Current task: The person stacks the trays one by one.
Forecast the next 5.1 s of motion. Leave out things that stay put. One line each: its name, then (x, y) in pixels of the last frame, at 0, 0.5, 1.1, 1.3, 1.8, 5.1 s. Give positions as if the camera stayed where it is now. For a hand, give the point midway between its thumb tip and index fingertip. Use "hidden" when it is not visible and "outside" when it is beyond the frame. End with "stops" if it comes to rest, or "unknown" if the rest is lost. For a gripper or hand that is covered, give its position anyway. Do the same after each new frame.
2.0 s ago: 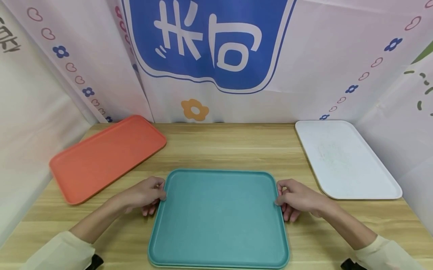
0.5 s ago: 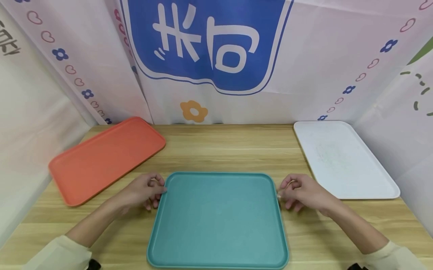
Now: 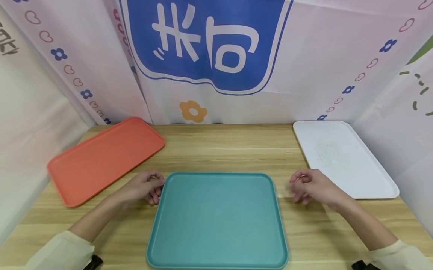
right hand: (283, 185) (307, 174) (333, 164) (342, 163) (367, 162) unknown

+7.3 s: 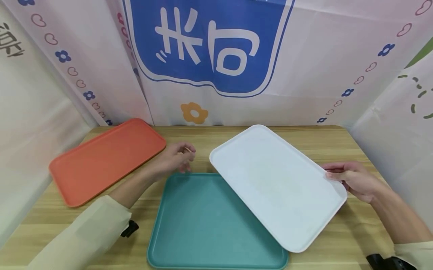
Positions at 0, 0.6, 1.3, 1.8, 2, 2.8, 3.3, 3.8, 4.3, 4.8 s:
white tray: (277, 182) (262, 191) (252, 197) (244, 194) (239, 188) (232, 181) (232, 181) (231, 183) (231, 185) (230, 187)
left hand: (189, 154) (196, 149) (196, 159) (188, 159) (183, 158) (176, 160) (175, 164) (174, 167) (173, 170) (170, 175)
right hand: (314, 172) (300, 173) (288, 173) (285, 171) (286, 169) (280, 171) (280, 170) (279, 171) (278, 171) (277, 174)

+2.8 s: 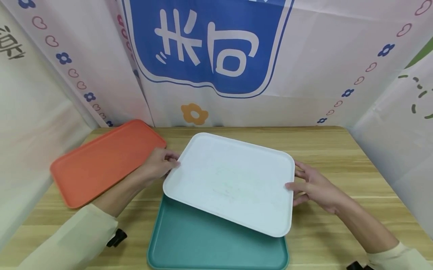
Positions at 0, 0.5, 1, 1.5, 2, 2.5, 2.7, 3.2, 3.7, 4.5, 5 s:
white tray: (232, 181) (231, 182) (231, 184) (231, 186) (230, 188) (229, 189) (229, 189) (227, 195) (225, 199) (225, 205) (224, 207)
left hand: (176, 161) (175, 165) (174, 168) (173, 171) (170, 176) (170, 177) (170, 177) (167, 181) (167, 185) stops
right hand: (280, 171) (280, 171) (279, 172) (278, 171) (277, 175) (277, 174) (277, 174) (274, 178) (271, 181) (271, 183) (270, 185)

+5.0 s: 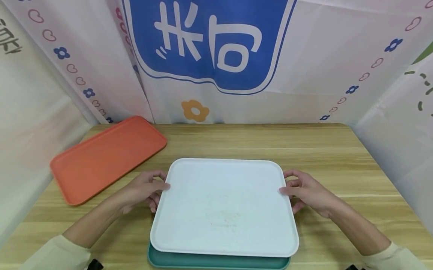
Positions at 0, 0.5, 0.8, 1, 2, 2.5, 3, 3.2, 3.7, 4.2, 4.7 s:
white tray: (225, 205) (223, 210) (223, 211) (222, 211) (222, 212) (221, 213) (220, 213) stops
left hand: (166, 185) (166, 189) (165, 190) (164, 191) (162, 193) (161, 194) stops
right hand: (272, 184) (271, 188) (271, 189) (270, 190) (270, 193) stops

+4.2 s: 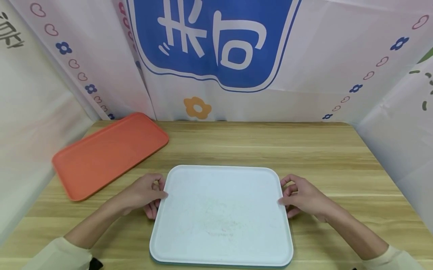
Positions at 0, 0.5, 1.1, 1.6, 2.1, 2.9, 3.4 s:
left hand: (161, 194) (162, 194) (162, 192) (158, 182) (143, 169) (122, 159) (97, 158)
right hand: (272, 194) (272, 194) (272, 194) (272, 192) (272, 190) (272, 188) (274, 185)

